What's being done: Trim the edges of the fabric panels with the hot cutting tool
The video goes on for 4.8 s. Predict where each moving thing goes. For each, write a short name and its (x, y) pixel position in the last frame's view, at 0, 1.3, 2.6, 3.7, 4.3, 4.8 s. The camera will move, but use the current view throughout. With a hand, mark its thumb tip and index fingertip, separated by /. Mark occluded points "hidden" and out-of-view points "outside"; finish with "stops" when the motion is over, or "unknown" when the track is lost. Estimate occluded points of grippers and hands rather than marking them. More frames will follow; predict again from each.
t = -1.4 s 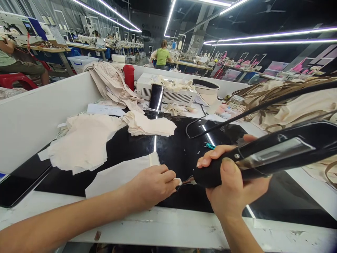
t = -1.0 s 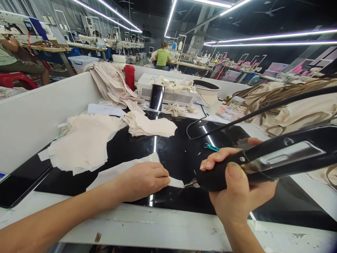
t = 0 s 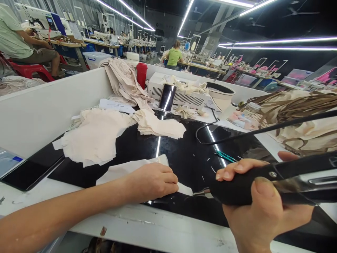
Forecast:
black hot cutting tool: (287, 181) (271, 169) (283, 179) (259, 153) (238, 143) (236, 143)
cream fabric panel: (140, 172) (138, 173) (138, 172) (153, 195) (151, 193) (150, 194)
left hand: (172, 184)/(173, 190) (171, 183)/(173, 190) (175, 185)/(175, 189) (171, 193)/(180, 178) (165, 188)/(166, 177) (166, 189)/(167, 177)
right hand: (248, 168)/(282, 153) (234, 157)/(269, 145) (241, 166)/(275, 152) (222, 147)/(236, 150) (206, 143)/(219, 141) (203, 143)/(219, 142)

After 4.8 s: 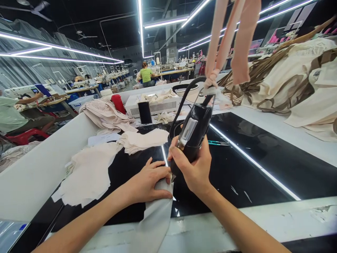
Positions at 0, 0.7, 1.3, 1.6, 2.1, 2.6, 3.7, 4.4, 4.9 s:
black hot cutting tool: (192, 135) (197, 137) (200, 143) (199, 144) (203, 146) (214, 147) (205, 150) (203, 150) (206, 148)
cream fabric panel: (157, 211) (158, 212) (158, 214) (158, 214) (158, 216) (158, 221) (162, 225) stops
left hand: (171, 199)/(168, 187) (171, 200)/(167, 188) (173, 202)/(173, 187) (172, 201)/(175, 186) (162, 197)/(161, 188) (162, 209)/(161, 201) (166, 217)/(163, 211) (166, 216)/(164, 211) (164, 204)/(164, 208)
right hand: (169, 145)/(182, 139) (175, 143)/(184, 139) (172, 154)/(186, 143) (172, 154)/(184, 146) (174, 155)/(187, 147) (185, 157)/(197, 137) (179, 158)/(194, 138) (178, 158)/(193, 138) (179, 155)/(195, 136)

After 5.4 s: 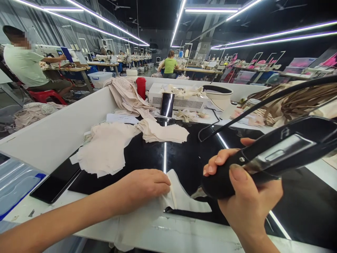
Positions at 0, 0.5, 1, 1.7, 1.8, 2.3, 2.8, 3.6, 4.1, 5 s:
black hot cutting tool: (266, 160) (274, 167) (276, 180) (232, 136) (232, 137) (229, 139) (238, 144) (247, 150) (245, 152) (264, 159)
left hand: (163, 187)/(169, 195) (167, 180)/(177, 182) (165, 183)/(173, 185) (167, 185)/(175, 186) (167, 185)/(175, 186) (165, 184)/(174, 186) (164, 184)/(171, 187) (170, 194)/(172, 198) (169, 194)/(172, 199) (167, 193)/(171, 197)
right hand: (226, 157)/(241, 142) (233, 166)/(250, 149) (238, 174)/(254, 154) (195, 136)/(212, 126) (195, 138)/(211, 127) (194, 139)/(211, 129) (199, 145)/(216, 133) (208, 149)/(225, 136) (205, 152)/(222, 138) (219, 159)/(237, 143)

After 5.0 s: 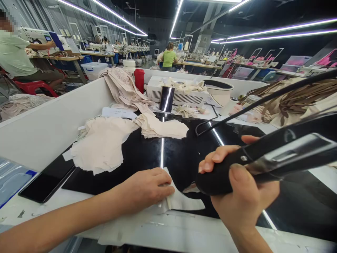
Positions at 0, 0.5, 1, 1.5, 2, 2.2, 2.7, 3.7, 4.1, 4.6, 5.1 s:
black hot cutting tool: (269, 156) (299, 178) (289, 169) (277, 165) (273, 164) (261, 160) (251, 154) (297, 146) stops
cream fabric panel: (150, 207) (150, 194) (150, 193) (148, 192) (148, 192) (148, 192) (147, 192) (174, 159) (164, 127) stops
left hand: (166, 189)/(170, 193) (175, 200)/(180, 206) (173, 201)/(181, 202) (171, 199)/(180, 201) (170, 199)/(179, 202) (171, 199)/(179, 202) (171, 199)/(176, 203) (171, 127)/(174, 126) (158, 116)/(155, 113) (126, 126)/(123, 122) (126, 126)/(123, 124)
right hand: (225, 157)/(243, 139) (246, 174)/(266, 155) (242, 167)/(259, 147) (232, 163)/(250, 146) (227, 161)/(245, 145) (220, 160)/(237, 144) (210, 155)/(227, 140) unknown

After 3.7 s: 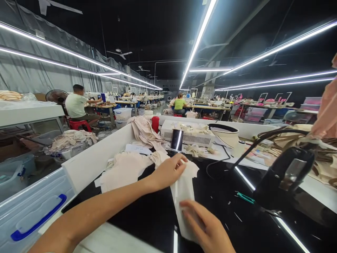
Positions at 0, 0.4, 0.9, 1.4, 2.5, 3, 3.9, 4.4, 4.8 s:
cream fabric panel: (184, 197) (176, 164) stops
cream fabric panel: hidden hidden (130, 180) (129, 177) outside outside (166, 198) (164, 214) (164, 216)
left hand: (182, 165)/(185, 164) (171, 153)/(168, 150) (143, 160)/(141, 156) (143, 160)/(140, 157) outside/(183, 232) unknown

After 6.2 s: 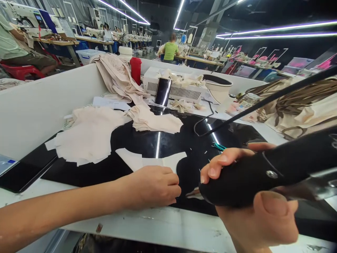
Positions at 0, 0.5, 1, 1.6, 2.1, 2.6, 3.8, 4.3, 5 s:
black hot cutting tool: (279, 174) (265, 176) (256, 175) (257, 175) (258, 176) (258, 175) (271, 170) (270, 171) (263, 173)
cream fabric panel: (154, 166) (154, 165) (154, 164) (155, 164) (153, 164) (151, 165) (150, 165) (147, 165) (146, 166)
left hand: (177, 197)/(169, 196) (179, 192)/(175, 196) (180, 188)/(174, 188) (176, 188)/(177, 195) (172, 190)/(174, 193) (171, 190)/(174, 192) (168, 191)/(175, 191) (166, 186)/(172, 188) (166, 184)/(169, 185)
right hand: (263, 191)/(242, 147) (259, 192)/(239, 152) (243, 187)/(241, 152) (240, 187)/(245, 152) (239, 184)/(245, 152) (241, 180)/(247, 151) (235, 177)/(242, 150) (236, 180)/(242, 151) (233, 179)/(246, 153)

